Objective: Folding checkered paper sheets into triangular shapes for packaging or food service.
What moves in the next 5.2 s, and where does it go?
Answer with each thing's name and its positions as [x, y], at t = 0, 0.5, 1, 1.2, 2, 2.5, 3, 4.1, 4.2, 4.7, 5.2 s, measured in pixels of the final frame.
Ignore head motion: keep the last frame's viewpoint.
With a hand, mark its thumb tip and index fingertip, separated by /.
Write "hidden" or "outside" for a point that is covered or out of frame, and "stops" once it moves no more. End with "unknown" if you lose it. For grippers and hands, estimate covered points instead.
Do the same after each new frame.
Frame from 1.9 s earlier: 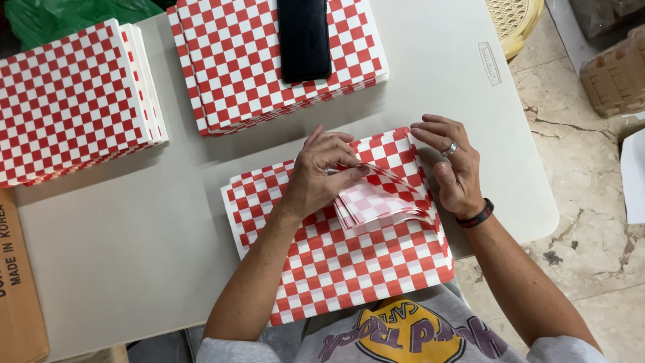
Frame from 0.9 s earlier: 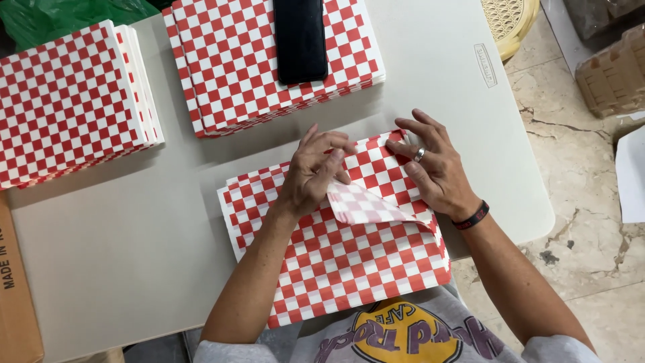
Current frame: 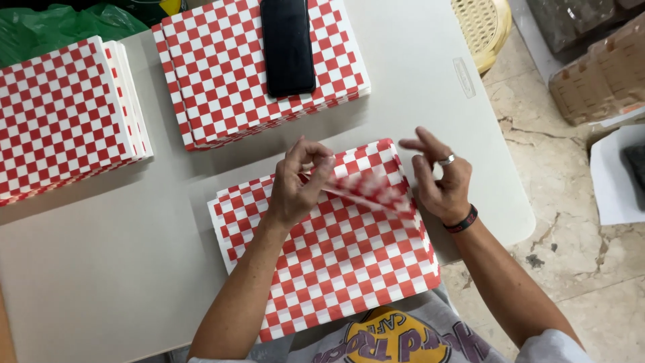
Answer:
left hand: [331, 161]/[333, 166] [346, 176]/[335, 190] [345, 170]/[340, 191] [346, 172]/[334, 189] [344, 176]/[338, 176] [346, 175]/[333, 189] [343, 169]/[338, 179] [347, 180]/[345, 166] [351, 180]/[346, 171] [348, 184]/[342, 181] [347, 182]/[344, 176]
right hand: [419, 159]/[421, 127] [398, 171]/[381, 150] [410, 172]/[389, 142] [411, 182]/[386, 150] [418, 181]/[393, 139] [412, 186]/[386, 144] [415, 171]/[389, 139] [381, 174]/[387, 183] [379, 173]/[387, 182] [375, 175]/[382, 180] [381, 175]/[376, 173]

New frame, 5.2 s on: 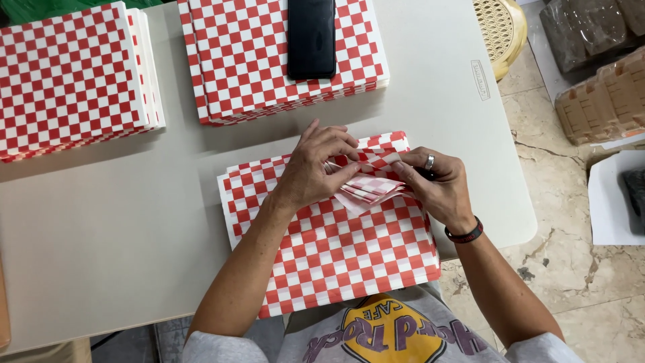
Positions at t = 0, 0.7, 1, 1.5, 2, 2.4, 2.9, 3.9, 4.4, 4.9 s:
left hand: [358, 168]/[356, 161] [345, 171]/[351, 170] [349, 171]/[353, 165] [354, 152]/[361, 136] [347, 161]/[361, 137] [349, 165]/[362, 135] [333, 165]/[351, 139] [351, 156]/[343, 174] [351, 157]/[340, 177] [339, 149]/[339, 181]
right hand: [394, 162]/[389, 160] [391, 158]/[392, 163] [385, 159]/[393, 162] [416, 154]/[401, 169] [404, 172]/[424, 122] [400, 169]/[410, 118] [397, 166]/[406, 117] [433, 172]/[414, 131] [418, 172]/[396, 134] [423, 167]/[401, 128]

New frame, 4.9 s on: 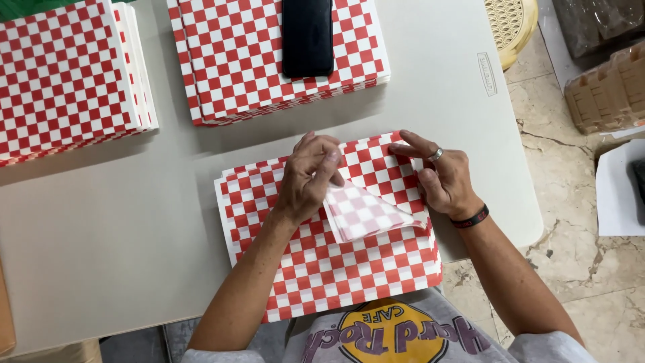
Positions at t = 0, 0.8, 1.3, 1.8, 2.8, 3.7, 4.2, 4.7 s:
left hand: [338, 154]/[339, 186] [351, 161]/[340, 180] [346, 156]/[339, 181] [354, 162]/[340, 176] [358, 177]/[357, 170] [361, 173]/[342, 180] [350, 165]/[345, 184] [360, 174]/[352, 164]
right hand: [426, 172]/[403, 130] [427, 173]/[402, 133] [433, 170]/[407, 130] [418, 183]/[395, 140] [444, 167]/[428, 122] [421, 179]/[398, 137] [430, 169]/[408, 130] [440, 178]/[422, 126]

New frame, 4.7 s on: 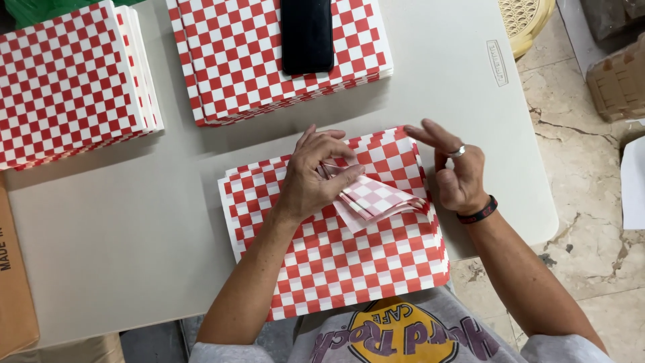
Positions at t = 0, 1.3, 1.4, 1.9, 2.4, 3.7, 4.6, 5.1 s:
left hand: [362, 171]/[354, 161] [361, 167]/[353, 146] [358, 162]/[350, 154] [361, 163]/[344, 174] [359, 159]/[345, 183] [357, 157]/[346, 177] stops
right hand: [445, 174]/[426, 120] [454, 162]/[430, 118] [446, 162]/[421, 122] [434, 177]/[413, 128] [431, 164]/[405, 126] [436, 167]/[410, 128] [424, 182]/[404, 136] [441, 165]/[409, 126]

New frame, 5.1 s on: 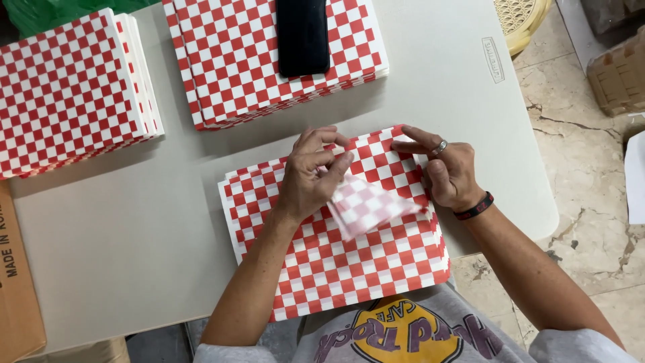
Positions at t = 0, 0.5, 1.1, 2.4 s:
left hand: [351, 156]/[340, 179] [354, 161]/[344, 155] [356, 162]/[346, 161] [359, 158]/[342, 176]
right hand: [437, 162]/[404, 125] [449, 164]/[420, 122] [446, 170]/[421, 126] [423, 177]/[396, 133]

